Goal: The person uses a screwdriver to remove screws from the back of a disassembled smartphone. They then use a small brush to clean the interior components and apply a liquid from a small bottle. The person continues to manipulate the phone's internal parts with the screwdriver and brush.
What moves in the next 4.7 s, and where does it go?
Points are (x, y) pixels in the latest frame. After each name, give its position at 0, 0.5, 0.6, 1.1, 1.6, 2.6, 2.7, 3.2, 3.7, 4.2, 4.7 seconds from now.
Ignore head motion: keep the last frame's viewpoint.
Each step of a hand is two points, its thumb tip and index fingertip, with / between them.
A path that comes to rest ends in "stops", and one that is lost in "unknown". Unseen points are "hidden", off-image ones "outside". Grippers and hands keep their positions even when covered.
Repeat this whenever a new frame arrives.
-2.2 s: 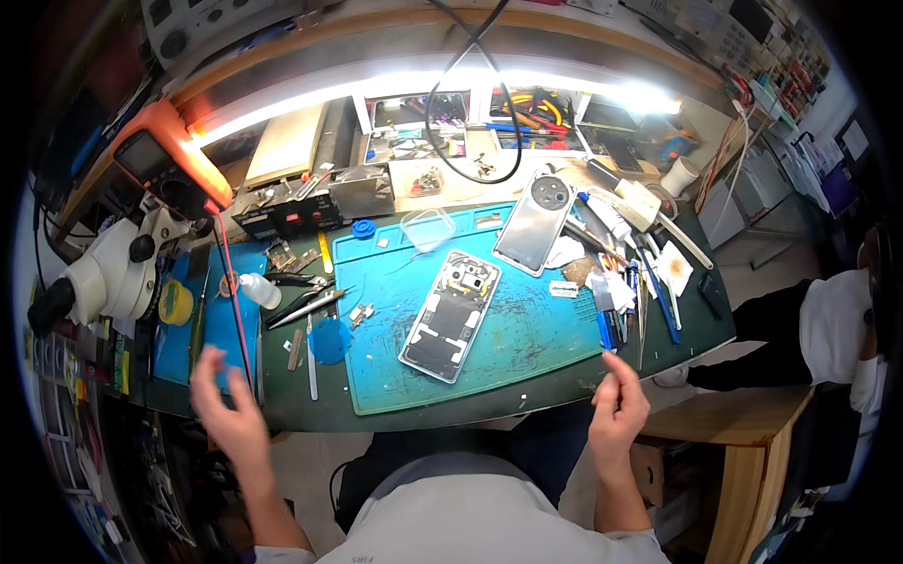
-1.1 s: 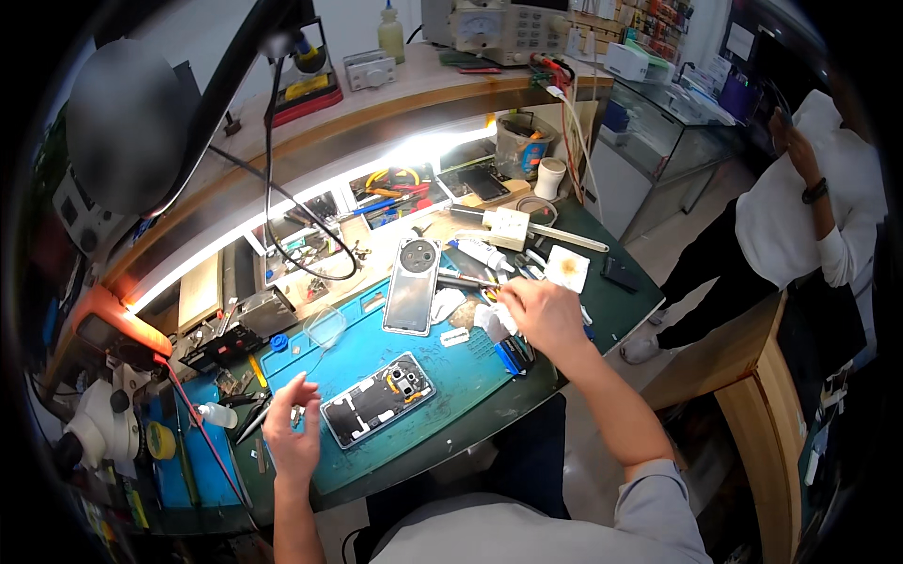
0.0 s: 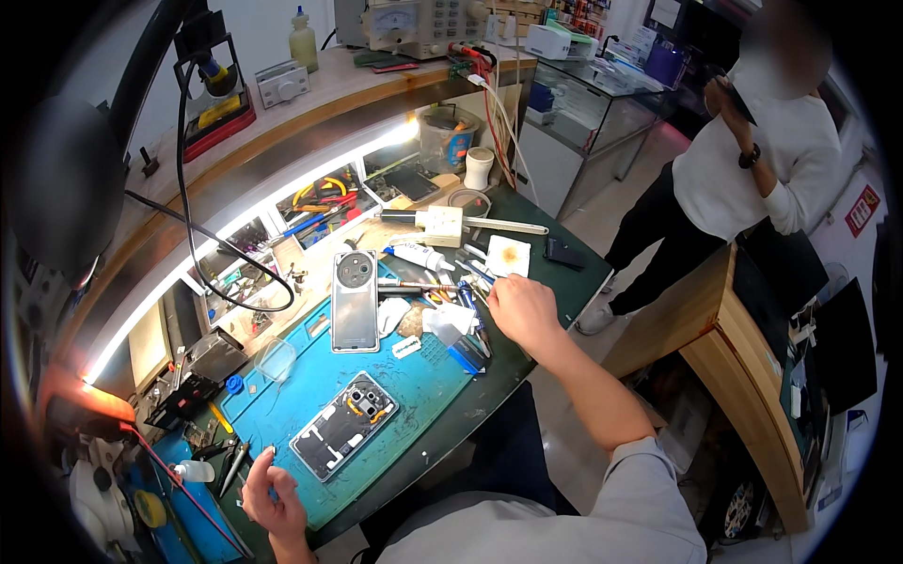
thin metal tool with yellow band: hidden (502, 279) (533, 271) (466, 319) (459, 302) (518, 413) (528, 433) (542, 474) (524, 499) (462, 521) (493, 518)
small white wiping cloth: (391, 314) (391, 314) (391, 314) (391, 314) (391, 314) (439, 406) (459, 433) (496, 472) (474, 477) (413, 517) (458, 506)
left hand: (274, 470)/(265, 449) (282, 465)/(273, 446) (286, 465)/(277, 448) (287, 463)/(278, 445) (289, 467)/(278, 449) (418, 414)/(419, 380) (437, 424)/(443, 401) (481, 472)/(486, 455) (472, 487)/(471, 476) (404, 548)/(389, 537) (206, 453)/(169, 444)
right hand: (495, 300)/(500, 302) (513, 266)/(516, 267) (531, 258)/(526, 253) (431, 321)/(428, 305) (430, 304)/(428, 302) (482, 424)/(473, 411) (493, 443)/(484, 435) (528, 476)/(504, 474) (488, 489)/(487, 481) (431, 515)/(421, 510) (466, 509)/(460, 505)

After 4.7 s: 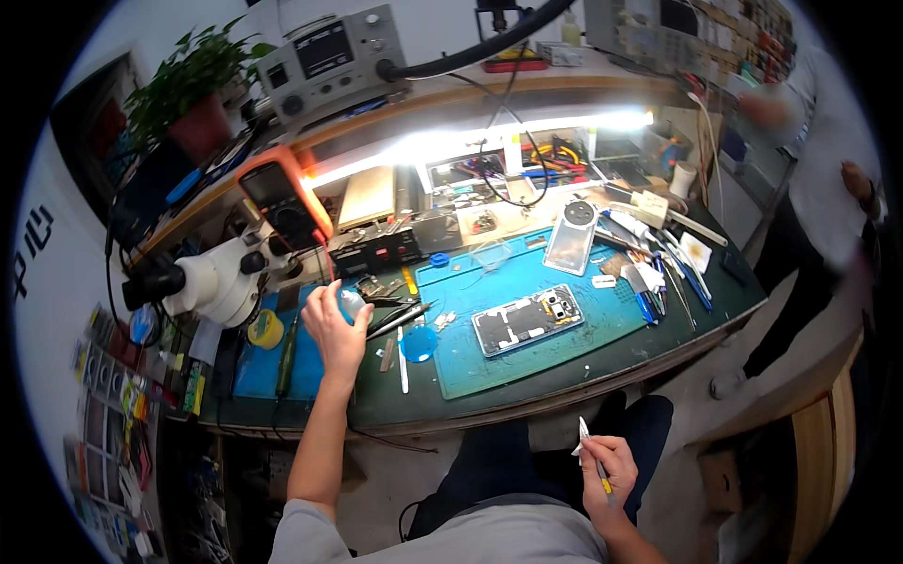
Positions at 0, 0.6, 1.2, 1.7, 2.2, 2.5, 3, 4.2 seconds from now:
thin metal tool with yellow band: (600, 470) (604, 445) (604, 446) (608, 446) (624, 445) (636, 439) stops
small white wiping cloth: (581, 439) (569, 445) (570, 451) (574, 453) (595, 448) (611, 440) (601, 429) (611, 426)
small translucent dropper bottle: (350, 303) (491, 427) (526, 419) (536, 420) (518, 425) (304, 384) (294, 367) (301, 369)
left hand: (367, 308)/(337, 284) (492, 439)/(490, 395) (505, 430)/(526, 405) (511, 428)/(535, 406) (512, 436)/(516, 404) (318, 390)/(299, 372) (293, 381)/(263, 362) (502, 336)/(487, 350)
right hand: (582, 451)/(581, 442) (582, 436)/(569, 425) (582, 440)/(567, 431) (586, 440)/(571, 431) (605, 439)/(594, 431) (620, 430)/(610, 423) (609, 431)/(604, 418) (619, 428)/(615, 414)

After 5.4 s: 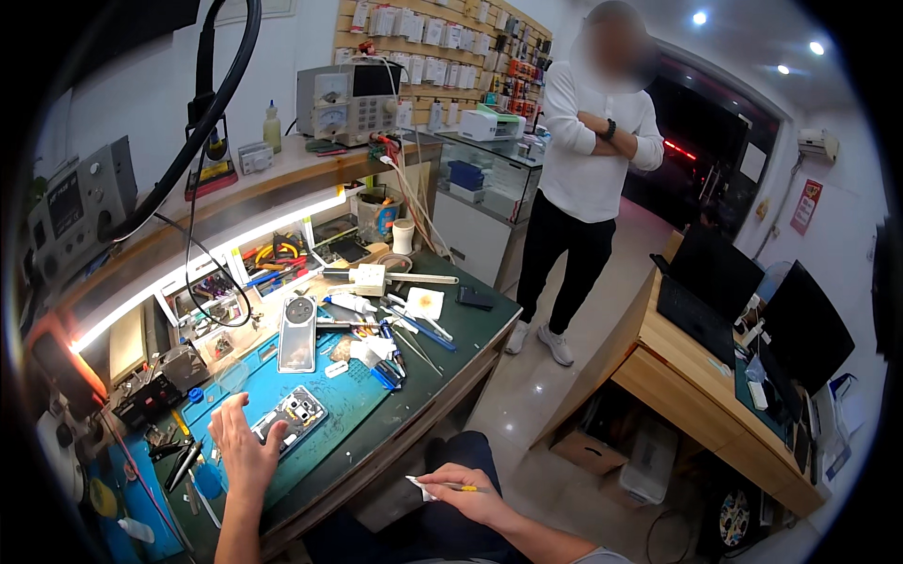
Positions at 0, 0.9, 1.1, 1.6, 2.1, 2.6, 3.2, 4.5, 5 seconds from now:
opened smartphone with exposed internals: (288, 423) (288, 423) (288, 423) (288, 423) (288, 423) (288, 423) (288, 422) (307, 455) (308, 457)
thin metal tool with yellow band: (453, 485) (446, 486) (444, 486) (449, 484) (439, 489) (431, 486) (434, 487) (391, 440) (388, 439)
small white wiping cloth: (422, 488) (416, 490) (414, 490) (419, 489) (408, 494) (402, 491) (406, 492) (358, 433) (356, 433)
left hand: (283, 426)/(243, 398) (270, 456)/(262, 481) (276, 446)/(261, 454) (307, 460)/(288, 483) (269, 433)/(234, 408) (286, 436)/(254, 400) (295, 453)/(254, 405) (313, 499)/(262, 450) (317, 501)/(265, 451)
right hand: (427, 487)/(416, 478) (419, 489)/(407, 481) (418, 488)/(405, 479) (423, 489)/(412, 480) (412, 493)/(401, 484) (406, 490)/(394, 483) (412, 492)/(398, 484) (366, 442)/(353, 430) (366, 441)/(350, 427)

